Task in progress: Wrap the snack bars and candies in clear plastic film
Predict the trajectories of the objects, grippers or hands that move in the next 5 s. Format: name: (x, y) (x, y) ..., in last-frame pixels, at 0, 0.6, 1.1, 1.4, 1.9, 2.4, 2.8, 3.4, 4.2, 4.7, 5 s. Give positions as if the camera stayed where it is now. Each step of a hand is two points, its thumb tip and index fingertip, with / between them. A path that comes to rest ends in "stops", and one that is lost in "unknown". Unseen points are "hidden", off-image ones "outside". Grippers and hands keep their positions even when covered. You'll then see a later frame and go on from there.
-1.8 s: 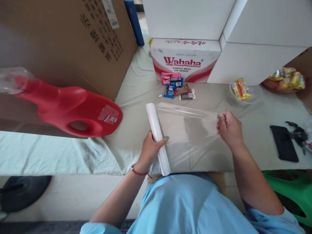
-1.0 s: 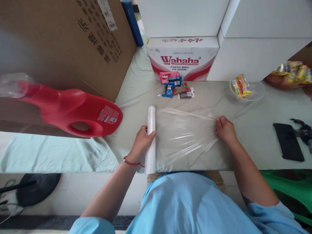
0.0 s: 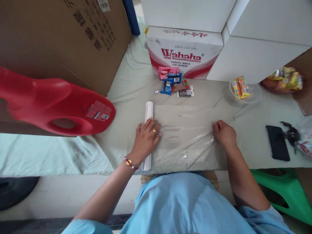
roll of clear plastic film: (148, 136) (150, 135) (150, 135) (150, 135) (142, 135) (135, 141) (135, 138) (131, 162) (116, 133) (117, 140) (117, 140)
sheet of clear plastic film: (184, 135) (179, 136) (179, 136) (179, 136) (179, 136) (179, 136) (181, 142) (186, 143) (190, 131) (189, 133) (191, 135)
dark brown snack packet with white ends: (185, 93) (186, 92) (198, 111) (184, 126) (187, 123) (187, 123) (187, 123) (187, 123) (187, 123) (185, 125) (184, 126)
left hand: (159, 133)/(161, 126) (164, 137)/(167, 128) (165, 137)/(168, 128) (165, 137)/(167, 128) (146, 130)/(142, 129) (140, 127)/(138, 135) (141, 130)/(135, 134) (141, 147)/(136, 154) (128, 127)/(119, 122) (167, 116)/(170, 116) (163, 122)/(165, 123)
right hand: (215, 125)/(215, 126) (193, 93)/(189, 89) (203, 109)/(201, 112) (192, 122)/(194, 121) (167, 130)/(165, 119) (167, 130)/(165, 120) (168, 130)/(164, 120) (168, 130)/(166, 119) (169, 130)/(166, 119) (172, 129)/(168, 123) (183, 128)/(176, 125)

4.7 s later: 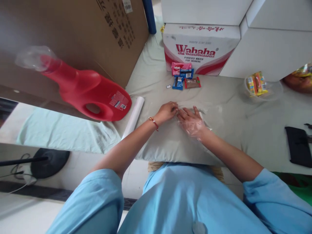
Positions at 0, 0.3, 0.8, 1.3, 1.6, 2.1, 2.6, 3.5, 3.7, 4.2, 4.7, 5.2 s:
sheet of clear plastic film: (198, 122) (199, 123) (199, 122) (198, 129) (195, 128) (191, 131) (187, 130) (184, 131) stops
dark brown snack packet with white ends: (194, 119) (193, 120) (193, 119) (187, 123) stops
left hand: (177, 110)/(179, 110) (172, 115)/(174, 117) (171, 115)/(173, 117) (169, 113)/(171, 113) (165, 115)/(162, 120) (167, 135)/(166, 139) (159, 133)/(161, 131) (168, 127)/(168, 118) (167, 127)/(166, 117) unknown
right hand: (181, 122)/(177, 117) (192, 122)/(185, 119) (203, 137)/(188, 132) (180, 152)/(170, 149) (178, 154)/(168, 148) (175, 153)/(168, 148) (177, 162)/(166, 156) (179, 168)/(171, 167) (216, 138)/(212, 136) (207, 150)/(211, 156) (209, 147)/(209, 143) (210, 150)/(211, 151)

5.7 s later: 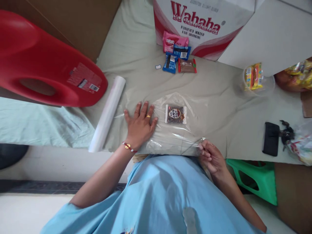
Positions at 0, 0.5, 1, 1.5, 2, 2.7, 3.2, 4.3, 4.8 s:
brown snack packet with red ends: (187, 66) (187, 66) (187, 66) (187, 66) (187, 66) (193, 69) (180, 112) (180, 124) (176, 109)
left hand: (156, 118)/(154, 105) (155, 118)/(154, 105) (155, 118)/(155, 106) (152, 121)/(150, 109) (157, 123)/(162, 112) (159, 123)/(160, 110) stops
right hand: (203, 145)/(204, 147) (205, 146)/(202, 145) (205, 147)/(207, 152) (213, 125)/(211, 125) (162, 99)/(155, 88) (193, 71)/(193, 69) (179, 108)/(176, 109) (182, 129)/(176, 117) (183, 114)/(173, 107)

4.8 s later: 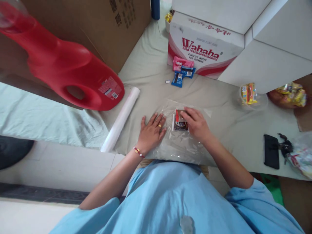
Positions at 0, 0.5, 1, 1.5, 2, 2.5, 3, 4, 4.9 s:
dark brown snack packet with white ends: (181, 124) (182, 125) (183, 126) (184, 127) (187, 131) (184, 116) (182, 122) (182, 126) (187, 125)
brown snack packet with red ends: (183, 116) (180, 123) (183, 123) (182, 123) (185, 129) (183, 119) (180, 128) hidden (183, 124)
right hand: (188, 122)/(180, 115) (179, 130)/(175, 116) (181, 130)/(178, 116) (182, 129)/(181, 116) (186, 134)/(185, 126) (187, 119)/(184, 116) (182, 129)/(182, 121) (180, 132)/(179, 118) (184, 130)/(185, 117)

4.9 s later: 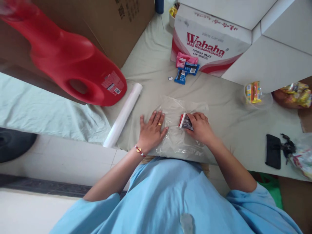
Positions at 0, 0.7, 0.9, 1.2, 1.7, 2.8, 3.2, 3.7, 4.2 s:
sheet of clear plastic film: (181, 127) (181, 127) (181, 127) (182, 127) (186, 116) (185, 112) stops
brown snack packet with red ends: (185, 121) (178, 120) stops
left hand: (167, 127)/(165, 114) (164, 126)/(163, 112) (158, 126)/(153, 110) (158, 145)/(164, 139) (162, 118)/(160, 121) (161, 109)/(158, 111) (156, 109)/(157, 113) (159, 109)/(159, 113) (169, 111)/(166, 110)
right hand: (186, 128)/(186, 115) (180, 129)/(181, 112) (201, 135)/(198, 131) (195, 155)/(191, 152) (205, 123)/(203, 125) (176, 121)/(173, 114) stops

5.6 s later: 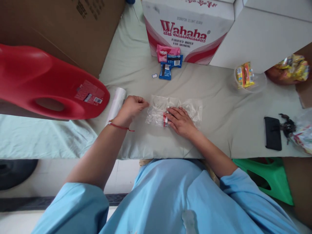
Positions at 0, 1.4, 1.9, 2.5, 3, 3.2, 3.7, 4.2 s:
dark brown snack packet with white ends: (173, 120) (173, 120) (173, 120) (173, 120) (177, 118) (178, 118) stops
brown snack packet with red ends: (167, 120) (167, 120) (167, 120) (167, 120) (176, 123) (179, 125) (179, 126) hidden
left hand: (150, 104)/(148, 107) (147, 97)/(144, 100) (158, 109)/(154, 100) (155, 105)/(152, 107) (172, 124)/(177, 118) (170, 121)/(175, 115) (170, 123)/(175, 118) (173, 125)/(181, 122)
right hand: (168, 122)/(163, 115) (168, 122)/(163, 115) (168, 122)/(164, 115) (168, 123)/(163, 114) (175, 121)/(170, 104) (183, 106)/(177, 100) (177, 110)/(175, 112) (181, 103)/(180, 101)

